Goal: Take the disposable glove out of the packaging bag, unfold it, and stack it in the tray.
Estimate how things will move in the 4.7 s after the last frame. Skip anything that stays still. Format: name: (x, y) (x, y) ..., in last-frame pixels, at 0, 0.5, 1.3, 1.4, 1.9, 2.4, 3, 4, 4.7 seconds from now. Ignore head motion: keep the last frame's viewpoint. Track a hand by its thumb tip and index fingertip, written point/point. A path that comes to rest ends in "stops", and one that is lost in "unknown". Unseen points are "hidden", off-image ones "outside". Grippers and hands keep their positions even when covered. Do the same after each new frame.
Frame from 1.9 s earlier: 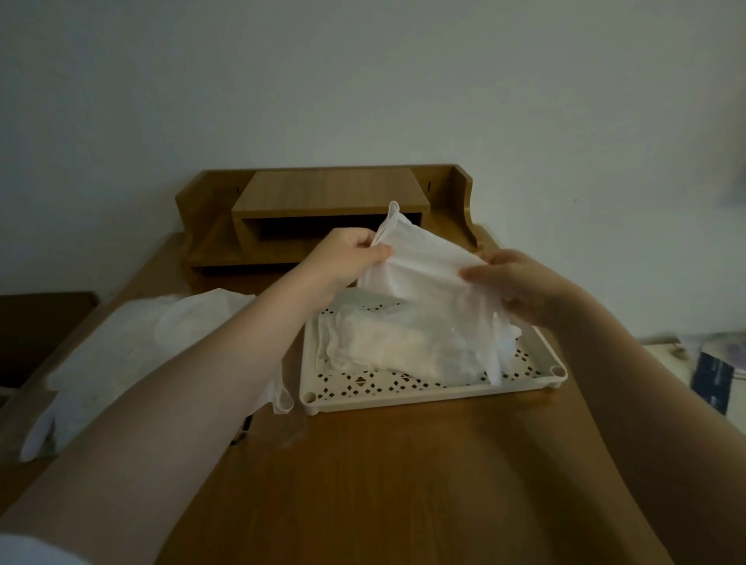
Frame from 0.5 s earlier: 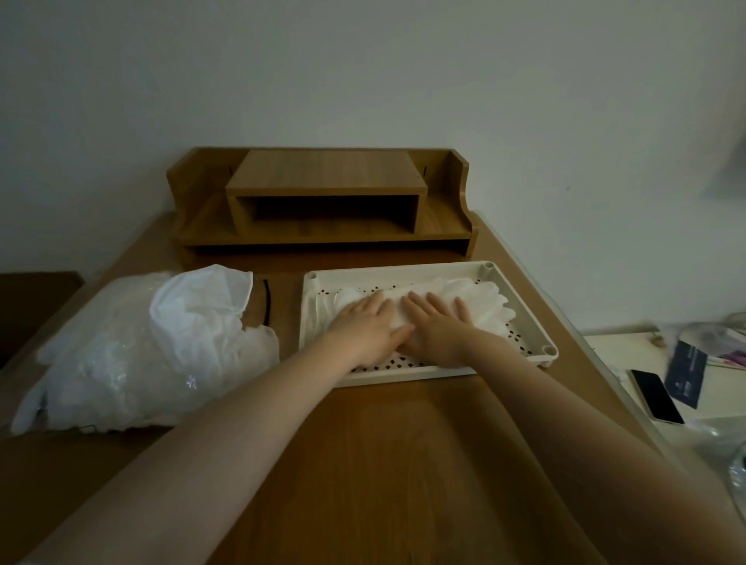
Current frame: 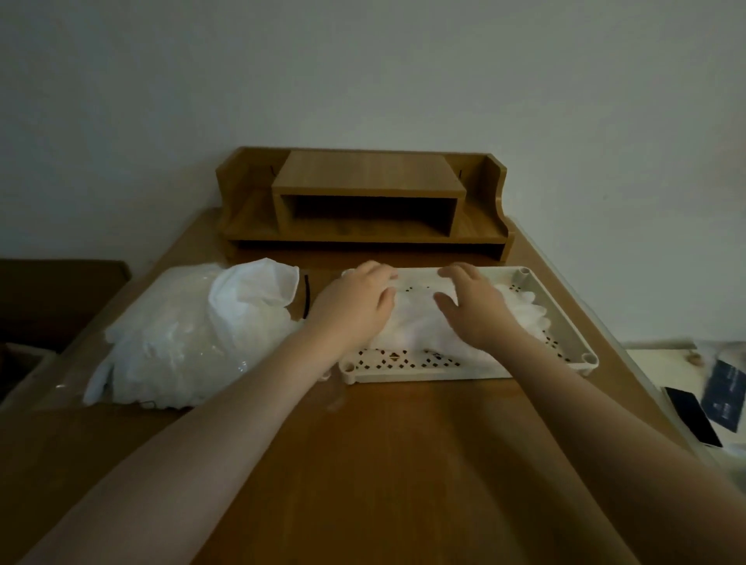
white disposable glove: (251, 303) (278, 277) (432, 314) (423, 320) (438, 315) (472, 331) (463, 309) (475, 315) (454, 313)
left hand: (395, 280)/(400, 261) (289, 248)/(305, 240) (421, 215)/(420, 246) (419, 221)/(416, 243) (397, 264)/(402, 254) (410, 270)/(413, 274) (402, 275)/(391, 275) (438, 327)/(415, 285) (430, 342)/(397, 286)
right hand: (434, 288)/(439, 265) (284, 274)/(279, 281) (436, 205)/(412, 215) (433, 216)/(405, 227) (426, 267)/(420, 272) (464, 299)/(472, 319) (485, 272)/(480, 275) (502, 286)/(496, 286) (466, 322)/(478, 287)

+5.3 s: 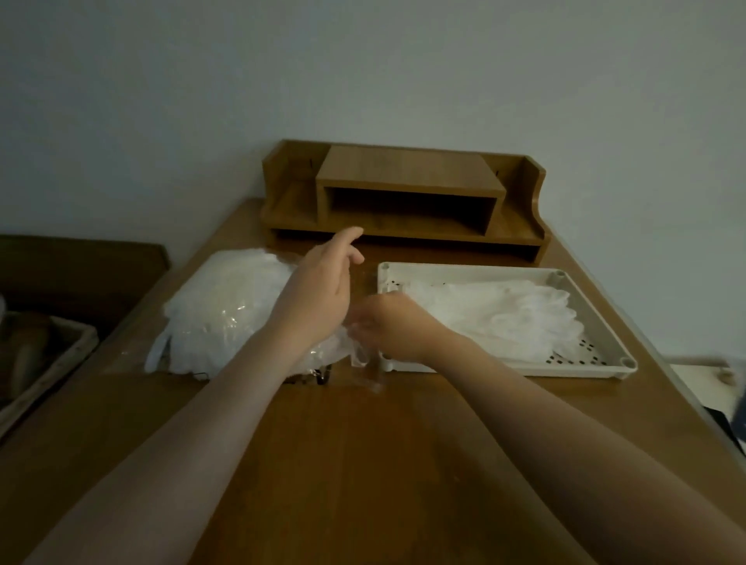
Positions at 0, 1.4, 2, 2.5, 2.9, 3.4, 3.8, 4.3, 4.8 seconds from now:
white disposable glove: (336, 345) (486, 292) (475, 301) (527, 297) (501, 314) (486, 316) (490, 314) (483, 310) (477, 313)
left hand: (348, 253)/(362, 224) (496, 211)/(486, 265) (466, 224)/(467, 243) (471, 257)/(457, 243) (448, 295)/(459, 288) (443, 304)/(446, 270) (434, 307)/(439, 284) (475, 319)/(456, 285) (452, 324)/(424, 279)
right hand: (347, 325)/(348, 331) (475, 235)/(479, 258) (484, 231)/(451, 261) (568, 262)/(533, 268) (518, 301)/(528, 302) (485, 307)/(493, 289) (523, 330)/(495, 330) (466, 334)/(470, 293) (469, 326)/(497, 285)

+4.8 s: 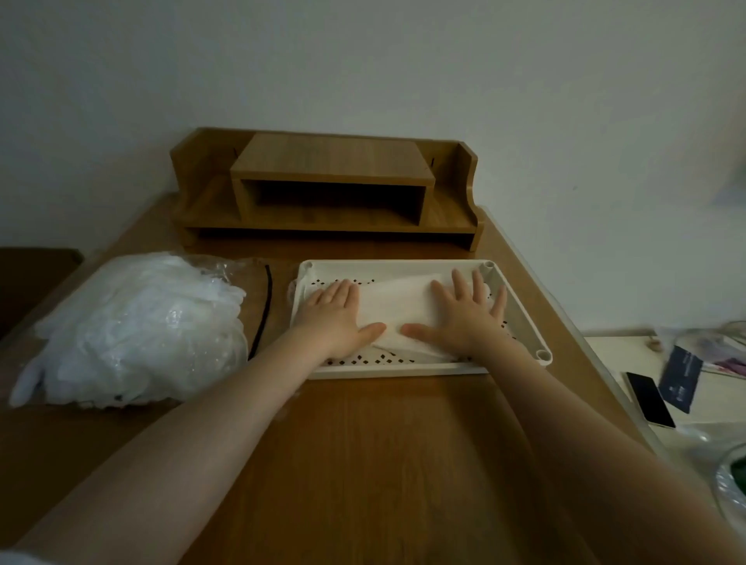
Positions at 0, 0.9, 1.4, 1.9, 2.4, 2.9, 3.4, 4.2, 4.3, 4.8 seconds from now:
white disposable glove: (402, 309) (412, 360) (412, 360) (412, 360) (412, 360) (412, 360) hidden hidden hidden hidden
white disposable glove: hidden (239, 360) (304, 292) (403, 253) (390, 295) (365, 281) (423, 319) (417, 318) stops
left hand: (383, 321)/(355, 275) (241, 295)/(264, 279) (269, 313)/(247, 329) (297, 269)/(312, 241) (382, 230)/(375, 244) (328, 202)/(339, 202) (400, 254)/(405, 269) (380, 302)/(384, 295) (373, 295)/(371, 290) (360, 275)/(359, 239)
right hand: (400, 322)/(430, 276) (251, 324)/(252, 327) (328, 235)/(316, 257) (392, 221)/(361, 188) (409, 204)/(322, 236) (382, 252)/(374, 264) (379, 268)/(381, 287) (447, 303)/(447, 308) (448, 293)/(450, 300) (437, 269)/(443, 250)

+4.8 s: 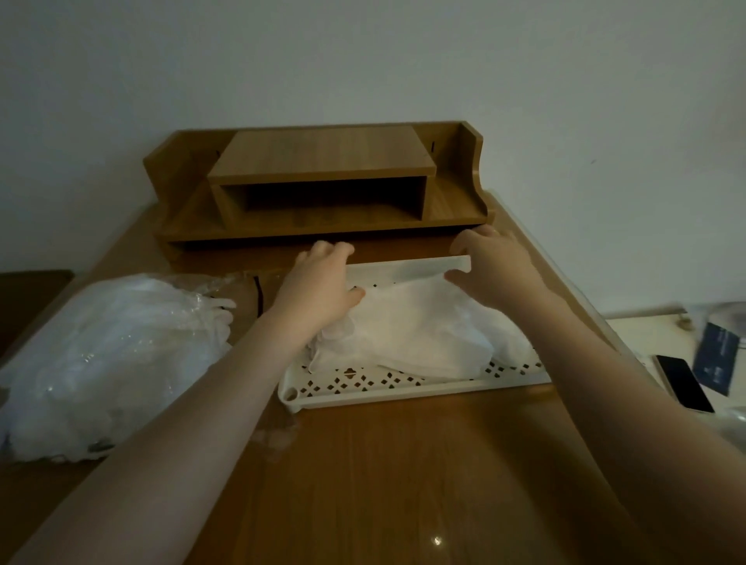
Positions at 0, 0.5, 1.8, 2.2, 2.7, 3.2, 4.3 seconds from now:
white disposable glove: (425, 326) (407, 324) (405, 350) (405, 350) (405, 350) (405, 350) hidden
white disposable glove: hidden hidden (217, 322) (299, 356) (280, 385) (351, 394) (429, 322)
clear plastic bag of gloves: (117, 365) (117, 365) (101, 366) (115, 363) stops
left hand: (359, 284)/(355, 242) (381, 332)/(369, 290) (253, 332)/(222, 330) (284, 344)/(274, 337) (279, 285)/(294, 308) (327, 343)/(335, 336) (361, 293)/(375, 282)
right hand: (445, 269)/(450, 246) (406, 343)/(419, 288) (270, 294)/(248, 308) (346, 272)/(329, 286) (304, 270)/(298, 288) (366, 410)/(378, 389) (457, 292)/(450, 279)

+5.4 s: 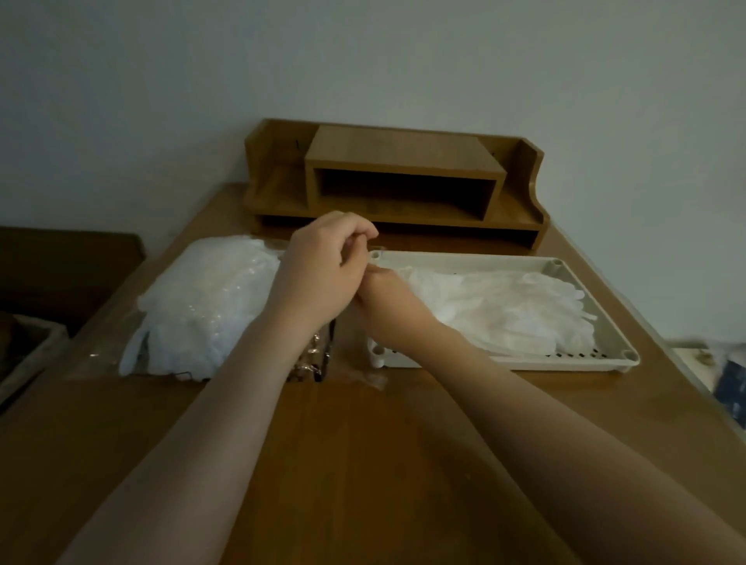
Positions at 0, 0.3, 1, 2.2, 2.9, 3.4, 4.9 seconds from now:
white disposable glove: hidden (309, 288) (364, 270) (529, 363) (550, 344) (634, 340) (523, 311)
left hand: (359, 232)/(377, 225) (317, 218)/(341, 217) (355, 267)/(338, 276) (483, 237)/(484, 255) (432, 266)/(432, 278) (495, 291)/(484, 292) (480, 315)/(466, 279)
right hand: (345, 289)/(331, 285) (331, 286)/(325, 285) (413, 225)/(403, 245) (483, 295)/(459, 278) (542, 284)/(518, 301) (568, 275)/(548, 277) (547, 284)/(540, 278)

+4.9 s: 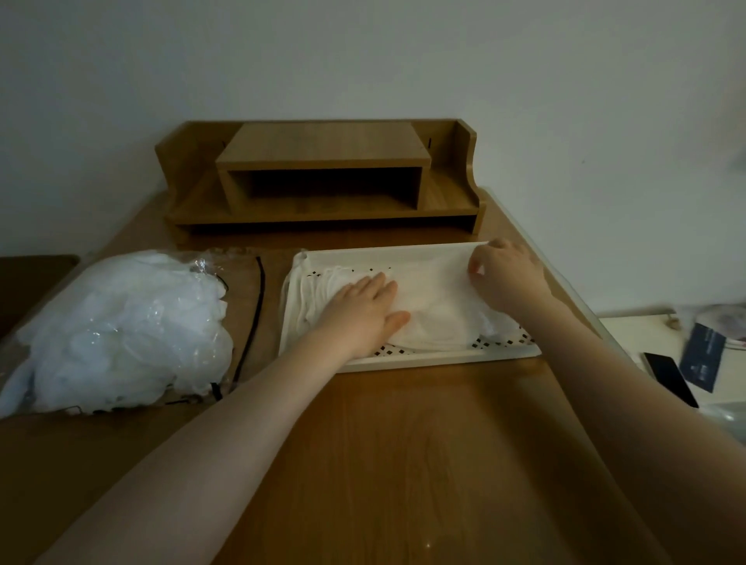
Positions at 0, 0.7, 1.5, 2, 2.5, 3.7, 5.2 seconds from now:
white disposable glove: (429, 305) (412, 306) (307, 340) stops
white disposable glove: hidden hidden (219, 362) (261, 328) (260, 300) (387, 303) (425, 223)
left hand: (407, 310)/(396, 273) (404, 332)/(365, 271) (214, 256)/(237, 251) (257, 321)/(270, 298) (262, 309)/(259, 258) (347, 230)/(360, 224) (388, 226)/(401, 223)
right hand: (477, 271)/(472, 264) (422, 326)/(440, 268) (222, 349)/(219, 359) (283, 299)/(278, 300) (287, 293)/(279, 291) (378, 234)/(356, 271) (468, 231)/(468, 244)

